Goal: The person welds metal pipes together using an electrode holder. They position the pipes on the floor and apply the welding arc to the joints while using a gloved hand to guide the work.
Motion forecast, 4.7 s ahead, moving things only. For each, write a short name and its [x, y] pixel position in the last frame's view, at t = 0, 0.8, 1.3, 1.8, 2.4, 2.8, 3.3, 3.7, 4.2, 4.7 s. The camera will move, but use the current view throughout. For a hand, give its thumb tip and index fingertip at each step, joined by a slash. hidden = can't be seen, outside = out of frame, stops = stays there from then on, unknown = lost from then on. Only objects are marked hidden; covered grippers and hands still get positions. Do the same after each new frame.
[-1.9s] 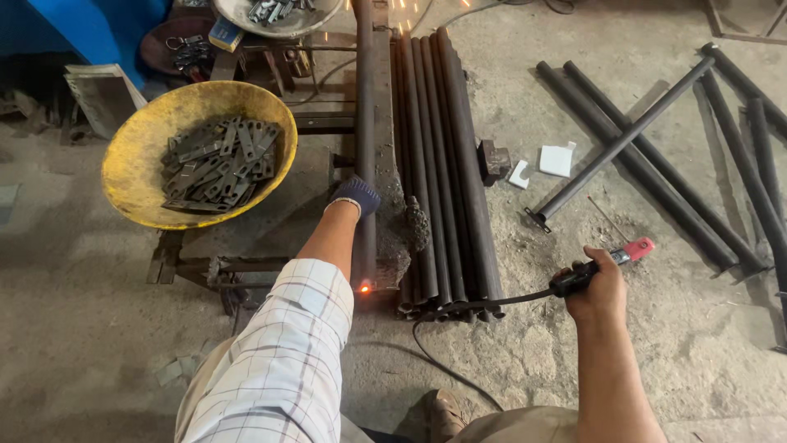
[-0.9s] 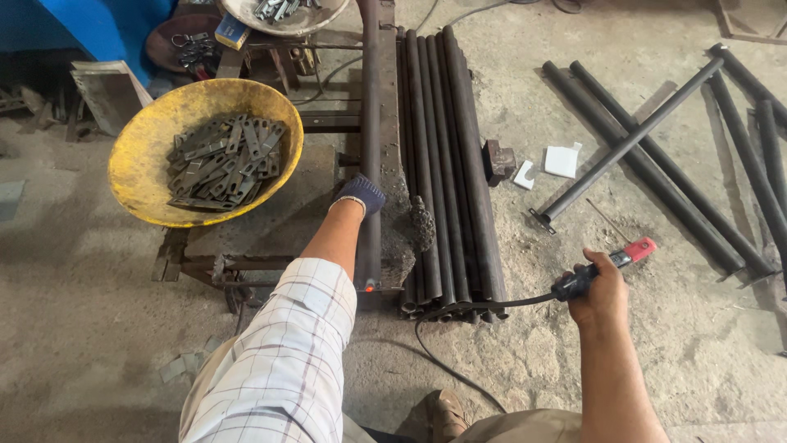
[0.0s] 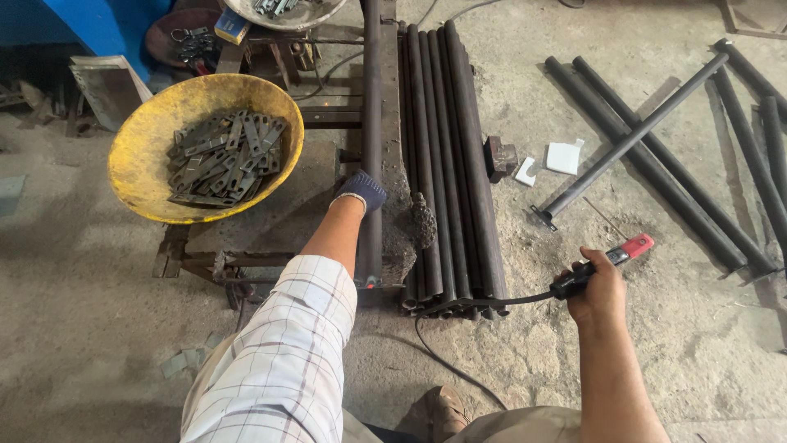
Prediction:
red and black electrode holder: [603, 265] [606, 266] [607, 282] [652, 325] [718, 359] [724, 348] [721, 339] [692, 325] [685, 313] [665, 286]
dark steel pipe with end plate: [371, 133] [373, 135] [371, 135] [465, 134] [705, 209] stops
dark steel pipe: hidden hidden hidden hidden hidden hidden hidden [464, 196] [460, 202] [446, 156]
left hand: [379, 193]/[369, 189] [381, 194]/[364, 185] [366, 197]/[379, 190] [497, 143]/[487, 124] [457, 259]/[446, 253] [434, 303]/[418, 294] [466, 289]/[447, 282] [503, 292]/[463, 264] [487, 287]/[460, 278] [457, 232]/[458, 241]
right hand: [587, 249]/[589, 259] [589, 250]/[592, 261] [588, 264]/[599, 272] [644, 302]/[643, 308] [718, 331]/[710, 341] [724, 320]/[716, 332] [722, 313]/[717, 325] [688, 303]/[683, 316] [681, 291]/[676, 302] [657, 265]/[652, 276]

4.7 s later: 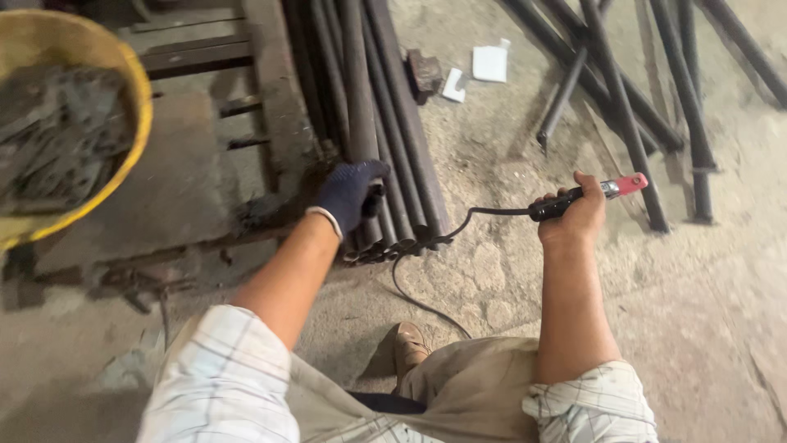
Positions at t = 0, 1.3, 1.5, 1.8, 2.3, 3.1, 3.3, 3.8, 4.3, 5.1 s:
red and black electrode holder: [588, 197] [563, 185] [559, 190] [537, 200] [505, 220] [494, 203] [493, 205] [493, 202] [492, 205] [496, 212]
dark steel pipe: [358, 74] [286, 93] [304, 123] [323, 140] [333, 169] [344, 206] [348, 206] [347, 207] [346, 206] [340, 250]
left hand: [382, 166]/[385, 176] [350, 238]/[329, 235] [363, 230]/[343, 232] [368, 224]/[355, 231] [357, 218]/[363, 211] [341, 206]/[353, 211] [352, 214]/[361, 220] [351, 216]/[359, 219] [328, 210]/[339, 218] [166, 170]/[145, 165]
right hand: [581, 177]/[577, 187] [550, 162]/[551, 170] [543, 165]/[546, 174] [518, 187]/[522, 192] [487, 214]/[492, 216] [472, 206]/[483, 200] [471, 207]/[485, 201] [470, 206]/[485, 200] [470, 208]/[482, 201] [477, 213]/[487, 207]

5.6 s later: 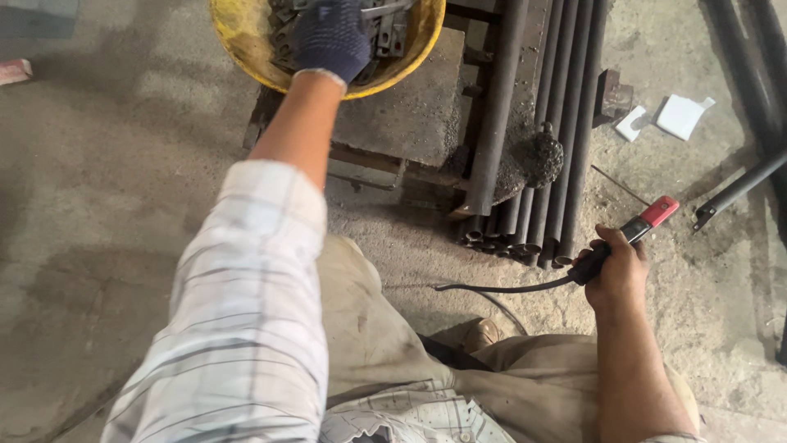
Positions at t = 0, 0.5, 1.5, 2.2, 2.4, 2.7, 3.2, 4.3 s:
red and black electrode holder: [625, 239] [621, 236] [598, 226] [530, 237] [527, 237] stops
flat metal plate with holes: [381, 10] [316, 81] [472, 194] [474, 187] [474, 187] [474, 188] [473, 187] hidden
left hand: [351, 16]/[351, 17] [289, 86]/[279, 64] [438, 183]/[435, 182] [448, 179]/[446, 176] [448, 178]/[445, 178] [448, 180]/[448, 176] [448, 179]/[447, 176] [441, 171]/[441, 167]
right hand: [604, 230]/[612, 230] [601, 227]/[611, 228] [577, 213]/[592, 218] [496, 252]/[535, 227] [492, 255]/[530, 225] [490, 254]/[527, 222] [492, 258]/[528, 228] [491, 252]/[515, 239]

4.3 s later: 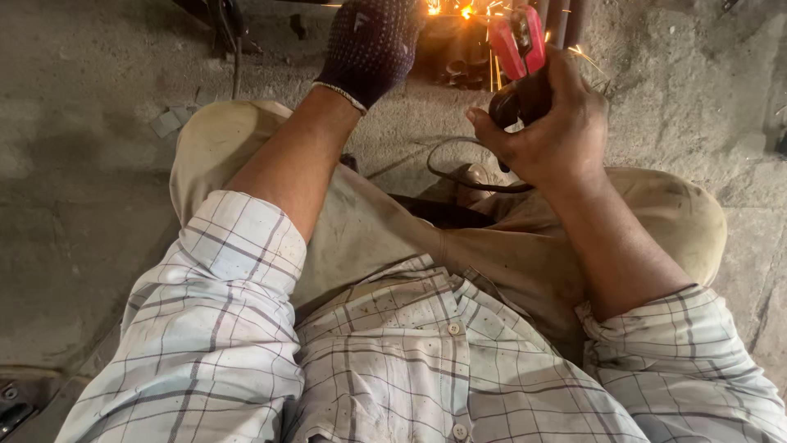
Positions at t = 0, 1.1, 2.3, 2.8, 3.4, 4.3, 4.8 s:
red and black electrode holder: [520, 81] [506, 68] [555, 14] [507, 45] stops
flat metal plate with holes: hidden hidden [449, 41] [429, 12] stops
left hand: outside [393, 16]/[392, 7] [397, 38]/[389, 0] outside outside outside outside
right hand: [479, 108]/[510, 85] [467, 103]/[502, 43] [517, 87]/outside [487, 116]/[524, 35] [491, 107]/[517, 27] stops

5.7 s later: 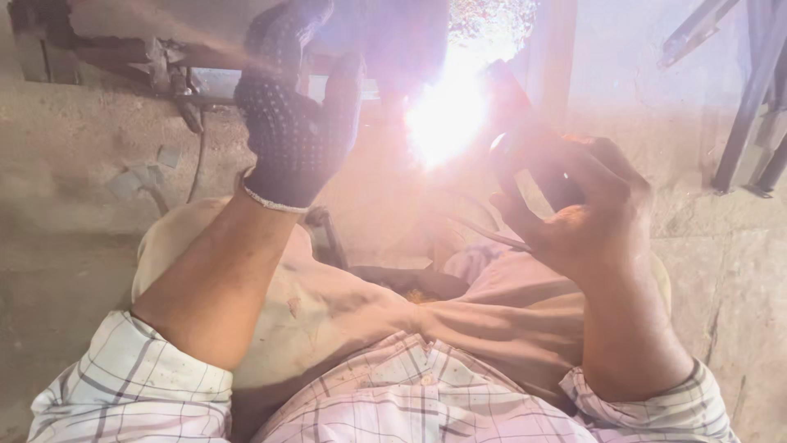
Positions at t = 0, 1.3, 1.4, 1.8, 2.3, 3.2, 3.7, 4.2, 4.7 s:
red and black electrode holder: [526, 138] [514, 136] [515, 136] [529, 135] [510, 157] [500, 161] [502, 165] [502, 166] [572, 126]
left hand: [350, 57]/[324, 12] [351, 63]/[325, 13] [351, 63]/[325, 14] [353, 58]/[326, 10] [347, 45]/outside [354, 42]/[326, 11] [354, 43]/outside [349, 64]/[342, 29] [346, 51]/[309, 7]
right hand: [500, 186]/[526, 141] [487, 189]/[515, 127] [489, 196]/[516, 130] [496, 174]/[546, 111] [482, 208]/[523, 140] [476, 200]/[500, 160] [477, 198]/[496, 162] [474, 200]/[497, 158] [531, 154]/[559, 125]

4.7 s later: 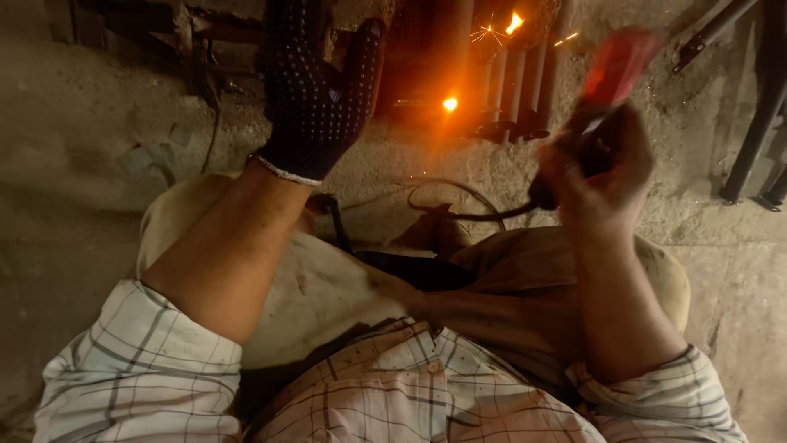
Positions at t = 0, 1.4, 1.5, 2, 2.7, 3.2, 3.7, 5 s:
red and black electrode holder: [593, 117] [572, 107] [571, 106] [575, 104] [572, 101] [566, 107] [555, 120] [552, 94]
dark steel pipe: [450, 43] outside outside outside outside outside hidden outside
flat metal plate with holes: [433, 105] [414, 88] [412, 88] [413, 90] [420, 93] [424, 94] hidden [416, 90]
left hand: [372, 28]/outside outside outside outside outside outside outside outside
right hand: [549, 143]/[579, 115] [569, 87]/[566, 90] [566, 89]/[564, 92] [570, 91]/[567, 91] [562, 93]/[564, 87] [576, 85]/[568, 79] [573, 85]/[561, 82] [513, 150]/[577, 77]

